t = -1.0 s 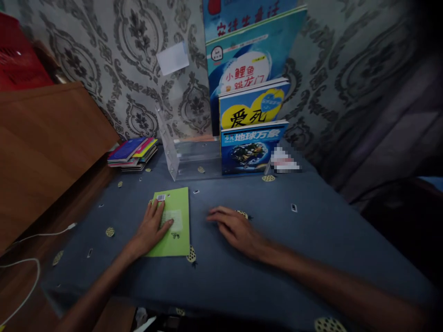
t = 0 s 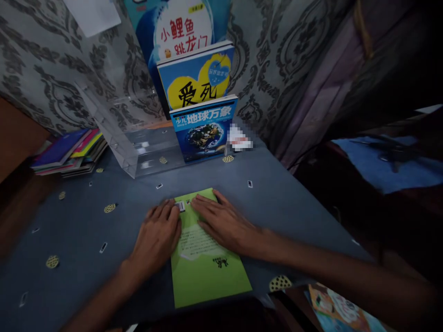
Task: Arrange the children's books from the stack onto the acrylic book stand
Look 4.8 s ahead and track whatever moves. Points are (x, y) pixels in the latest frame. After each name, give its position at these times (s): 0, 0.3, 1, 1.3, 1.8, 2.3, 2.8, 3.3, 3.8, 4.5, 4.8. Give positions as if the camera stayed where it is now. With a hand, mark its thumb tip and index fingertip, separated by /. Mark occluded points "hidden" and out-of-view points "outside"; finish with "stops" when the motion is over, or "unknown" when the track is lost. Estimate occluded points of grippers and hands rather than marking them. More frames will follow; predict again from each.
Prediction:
green book with a girl on the cover: (203, 242) (205, 242) (204, 242) (204, 242) (204, 242) (204, 242) (201, 256) (202, 315) (185, 204) (204, 213) (207, 214)
left hand: (177, 219)/(181, 216) (177, 217)/(182, 215) (206, 224)/(218, 224) (210, 228)/(221, 228) (188, 213)/(197, 206) (195, 227)/(206, 216) (208, 329)/(230, 288) outside (156, 190)/(162, 180) (178, 199)/(180, 191) (178, 199)/(180, 190)
right hand: (199, 221)/(187, 207) (217, 204)/(205, 191) (224, 198)/(207, 188) (225, 200)/(206, 193) (239, 222)/(211, 213) (247, 256)/(221, 244) (250, 311)/(228, 288) (247, 294)/(225, 285) (217, 206)/(220, 213) (201, 210)/(192, 205) (192, 201)/(182, 190)

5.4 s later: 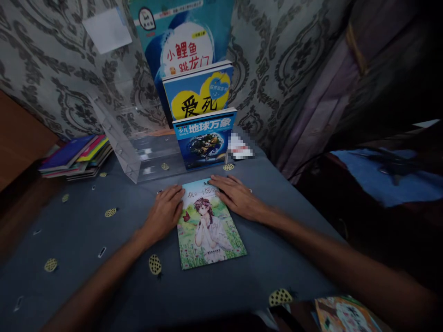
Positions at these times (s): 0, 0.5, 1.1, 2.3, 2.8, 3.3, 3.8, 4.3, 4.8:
green book with a girl on the cover: (207, 221) (207, 221) (207, 221) (192, 218) (186, 218) (195, 208) stops
left hand: (180, 202)/(186, 192) (187, 198)/(200, 188) (192, 197)/(206, 187) (202, 199)/(202, 207) (205, 206)/(200, 208) (184, 206)/(185, 202) (189, 193)/(194, 186) (189, 183)/(196, 178) (199, 197)/(202, 188)
right hand: (216, 192)/(206, 182) (218, 192)/(206, 181) (225, 226)/(211, 219) (229, 178)/(222, 170) (226, 186)/(215, 178) (216, 190)/(206, 184) (212, 190)/(203, 181) (209, 187)/(202, 178) (209, 192)/(203, 181)

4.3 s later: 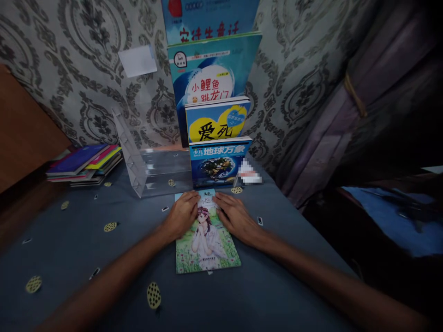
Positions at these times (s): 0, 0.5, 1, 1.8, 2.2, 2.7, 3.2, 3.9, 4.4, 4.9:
left hand: (196, 204)/(203, 198) (206, 221)/(209, 210) (223, 264)/(232, 237) (193, 209)/(193, 198) (191, 210)/(192, 198) (190, 210)/(190, 197) (203, 274)/(206, 244) (189, 244)/(189, 223) (180, 218)/(178, 206) (182, 228)/(181, 212)
right hand: (217, 210)/(209, 199) (217, 216)/(210, 203) (220, 213)/(212, 203) (209, 204)/(202, 194) (212, 239)/(203, 215) (223, 264)/(207, 245) (222, 263)/(208, 245) (222, 264)/(210, 251) (212, 223)/(206, 216) (216, 218)/(212, 198)

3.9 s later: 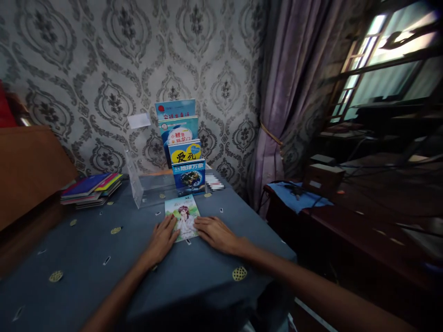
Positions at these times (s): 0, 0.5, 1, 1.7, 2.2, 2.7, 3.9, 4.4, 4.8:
green book with a girl on the cover: (183, 218) (184, 218) (184, 218) (181, 204) (187, 215) (188, 218) (193, 211) (188, 215) (189, 216)
left hand: (177, 230)/(176, 219) (170, 213)/(168, 208) (171, 212)/(171, 207) (174, 217)/(176, 210) (179, 232)/(185, 222) (180, 236)/(184, 224) (178, 218)/(187, 213) (169, 228)/(182, 222) (172, 211)/(176, 207)
right hand: (197, 231)/(190, 228) (191, 214)/(188, 211) (194, 210)/(192, 200) (198, 201)/(191, 201) (181, 218)/(169, 213) (196, 210)/(191, 202) (203, 208)/(197, 204) (201, 210)/(195, 211) (204, 215)/(197, 213)

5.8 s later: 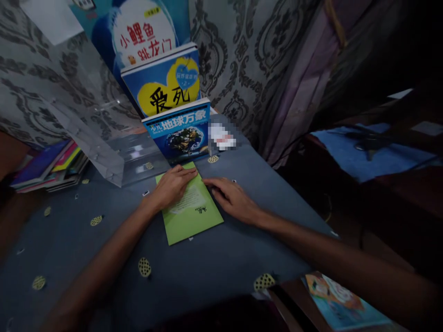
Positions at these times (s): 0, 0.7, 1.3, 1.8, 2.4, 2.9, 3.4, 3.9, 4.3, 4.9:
green book with a girl on the cover: (186, 200) (186, 200) (186, 200) (186, 200) (188, 202) (192, 181) (183, 206) (190, 208) (190, 208) (171, 224)
left hand: (188, 180)/(199, 174) (199, 222)/(221, 219) (161, 246)/(184, 241) (156, 231)/(178, 223) (164, 212)/(179, 204) (152, 198)/(159, 205) (158, 200)/(157, 202) (162, 196)/(164, 185) (163, 197)/(165, 187) (172, 200)/(173, 193)
right hand: (213, 191)/(199, 184) (212, 196)/(199, 183) (197, 232)/(184, 226) (211, 226)/(196, 208) (196, 207)/(188, 191) (235, 168)/(207, 180) (190, 179)/(197, 180) (174, 205)/(159, 195) (199, 182)/(185, 176) (198, 184)/(189, 182)

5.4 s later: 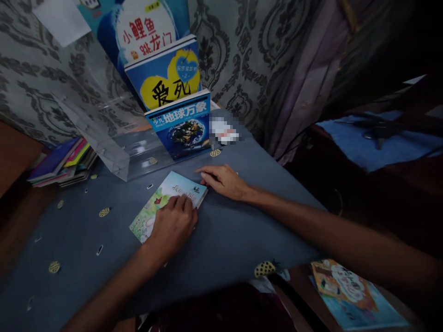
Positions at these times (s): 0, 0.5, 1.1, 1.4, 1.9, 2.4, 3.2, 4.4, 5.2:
green book with a girl on the cover: (168, 213) (169, 212) (168, 210) (170, 200) (170, 203) (170, 205) (170, 208) (184, 206) (182, 198)
left hand: (193, 207)/(190, 207) (191, 206)/(190, 206) (187, 207)/(187, 191) (186, 216)/(186, 194) (176, 230)/(182, 212) (149, 193)/(147, 181) (151, 198)/(156, 190) (160, 199)/(160, 184) (149, 199)/(159, 186)
right hand: (202, 174)/(192, 173) (202, 175)/(190, 174) (194, 178)/(186, 178) (187, 175)/(179, 173) (184, 208)/(175, 199) (185, 223)/(177, 202) (189, 216)/(179, 198) (171, 195)/(168, 180) (193, 189)/(193, 175)

